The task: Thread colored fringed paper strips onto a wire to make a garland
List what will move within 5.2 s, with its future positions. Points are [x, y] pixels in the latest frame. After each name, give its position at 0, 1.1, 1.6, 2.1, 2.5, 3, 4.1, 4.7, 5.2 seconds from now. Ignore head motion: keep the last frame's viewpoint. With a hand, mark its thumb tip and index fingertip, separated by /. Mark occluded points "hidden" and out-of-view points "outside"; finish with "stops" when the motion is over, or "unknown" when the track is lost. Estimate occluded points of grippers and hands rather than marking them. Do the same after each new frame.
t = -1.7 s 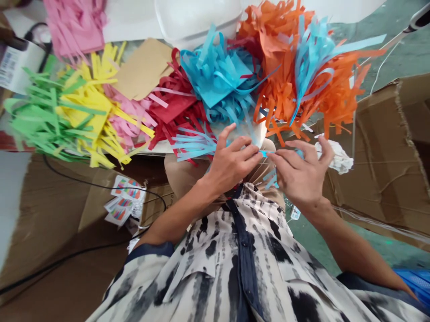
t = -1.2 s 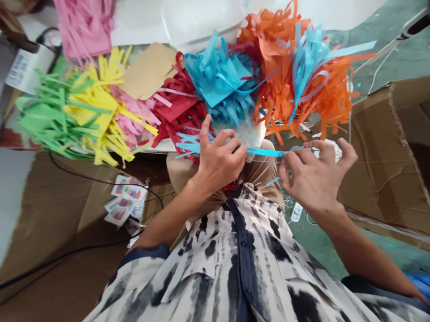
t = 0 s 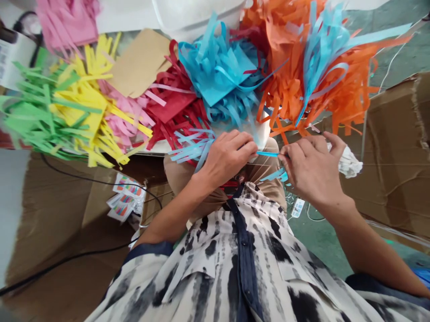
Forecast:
light blue fringed paper strip: [261, 154] [267, 154] [259, 162] [258, 166] [248, 194] [234, 194] [178, 151] [165, 154] [173, 169]
left hand: [256, 152]/[251, 152] [252, 156]/[269, 157] [255, 166]/[262, 164] [256, 172]/[259, 172] [260, 190]/[261, 185] [254, 175]/[246, 173] [178, 115]/[185, 110] [159, 109]/[175, 115] [173, 131]/[182, 138]
right hand: [282, 154]/[282, 157] [289, 157]/[281, 149] [265, 166]/[265, 164] [269, 167]/[265, 165] [277, 173]/[268, 179] [248, 150]/[244, 156] outside [210, 16]/[213, 16] [178, 92]/[178, 93]

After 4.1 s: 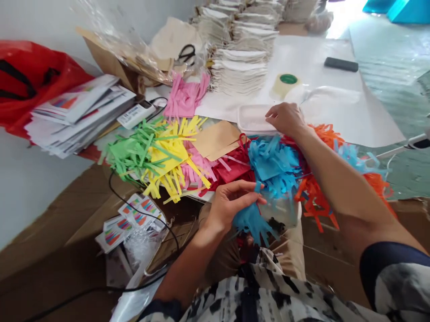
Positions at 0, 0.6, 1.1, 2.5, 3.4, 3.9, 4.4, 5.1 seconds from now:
light blue fringed paper strip: [251, 217] [242, 217] [250, 229] [274, 246] [280, 245] [305, 258] outside [345, 167]
left hand: [264, 196]/[259, 187] [250, 187]/[250, 188] [261, 208]/[258, 209] [303, 262]/[296, 242] [309, 262]/[298, 248] [319, 269]/[301, 276] [306, 254]/[299, 255] [298, 235]/[293, 240]
right hand: [269, 119]/[267, 117] [267, 123]/[268, 123] [276, 188]/[275, 188] [307, 256]/[314, 258] [309, 252]/[311, 251] [329, 268]/[322, 263] [339, 212]/[335, 197] [338, 212]/[321, 192]

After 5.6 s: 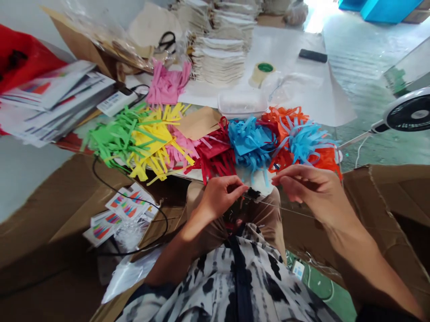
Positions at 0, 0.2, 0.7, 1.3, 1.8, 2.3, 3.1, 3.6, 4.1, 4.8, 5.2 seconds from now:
red fringed paper strip: [215, 148] [215, 148] [215, 148] [215, 148] [212, 150] [209, 145] [211, 143] [216, 124] [247, 145] [332, 205] [318, 255]
left hand: [249, 187]/[244, 192] [242, 184]/[239, 189] [212, 164]/[211, 156] [205, 158]/[203, 148] [200, 154]/[201, 147] [198, 145]/[203, 143] [200, 145]/[206, 143] [207, 145]/[212, 149] [196, 155]/[209, 145] [352, 209]/[329, 186] [337, 276]/[322, 265]
right hand: [280, 175]/[275, 178] [272, 140]/[268, 139] [260, 123]/[259, 123] [209, 190]/[206, 193] [218, 148]/[218, 150] [213, 138]/[211, 138] [215, 133]/[213, 133] [213, 90]/[213, 98] unknown

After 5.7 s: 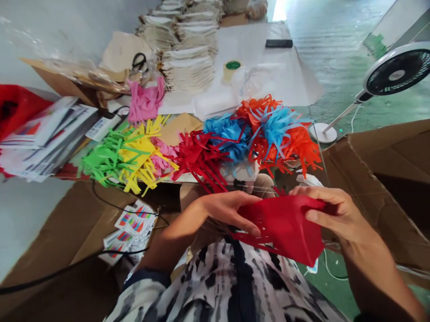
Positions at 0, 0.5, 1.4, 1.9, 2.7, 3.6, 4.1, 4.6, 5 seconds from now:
red fringed paper strip: [286, 225] [251, 179] [259, 180] [255, 177] [252, 179] [254, 179] [251, 179] [259, 180] [258, 184]
left hand: [263, 241]/[267, 223] [210, 159]/[206, 160] [251, 193]/[256, 189] [246, 176]/[243, 178] [240, 177]/[237, 180] [260, 194]/[264, 185] [230, 185]/[232, 188] [256, 196]/[262, 186] [251, 192]/[257, 191]
right hand: [299, 212]/[306, 214] [267, 170]/[277, 175] [276, 194]/[268, 187] [271, 179]/[277, 186] [269, 177]/[274, 181] [270, 178]/[274, 172] [278, 197]/[270, 188] [279, 194]/[276, 189] [269, 194]/[264, 189]

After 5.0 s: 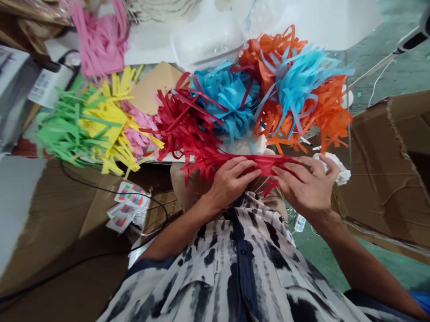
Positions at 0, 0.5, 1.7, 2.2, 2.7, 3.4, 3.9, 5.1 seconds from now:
left hand: [254, 175]/[261, 173] [245, 162]/[245, 164] [252, 155]/[252, 152] [250, 167]/[260, 167] [252, 168]/[257, 168] [255, 161]/[257, 160] [259, 162]/[256, 160] [259, 158]/[262, 160]
right hand: [276, 176]/[270, 170] [278, 164]/[279, 164] [279, 168]/[269, 161] [276, 178]/[266, 167] [276, 173]/[272, 166] [322, 170]/[306, 172] [271, 164]/[270, 162] [284, 162]/[276, 154]

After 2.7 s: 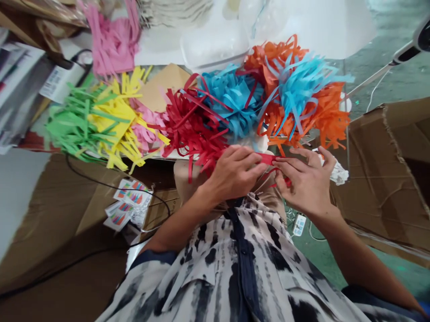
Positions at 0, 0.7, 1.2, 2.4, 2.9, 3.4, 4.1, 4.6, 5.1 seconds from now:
red fringed paper strip: [266, 159] [268, 157] [265, 159] [268, 156] [265, 156] [266, 155] [266, 155] [263, 159] [263, 171]
left hand: [255, 165]/[260, 165] [258, 160]/[259, 159] [262, 161]/[259, 159] [261, 157]/[264, 159] [249, 154]/[253, 155] [262, 156]/[257, 155] [254, 150]/[257, 149] [251, 170]/[262, 162] [260, 175]/[262, 172]
right hand: [277, 172]/[273, 165] [321, 166]/[307, 168] [272, 163]/[272, 161] [285, 161]/[277, 154] [281, 163]/[277, 163] [276, 157]/[279, 158] [283, 158]/[288, 156] [271, 168]/[266, 163] [274, 175]/[263, 173]

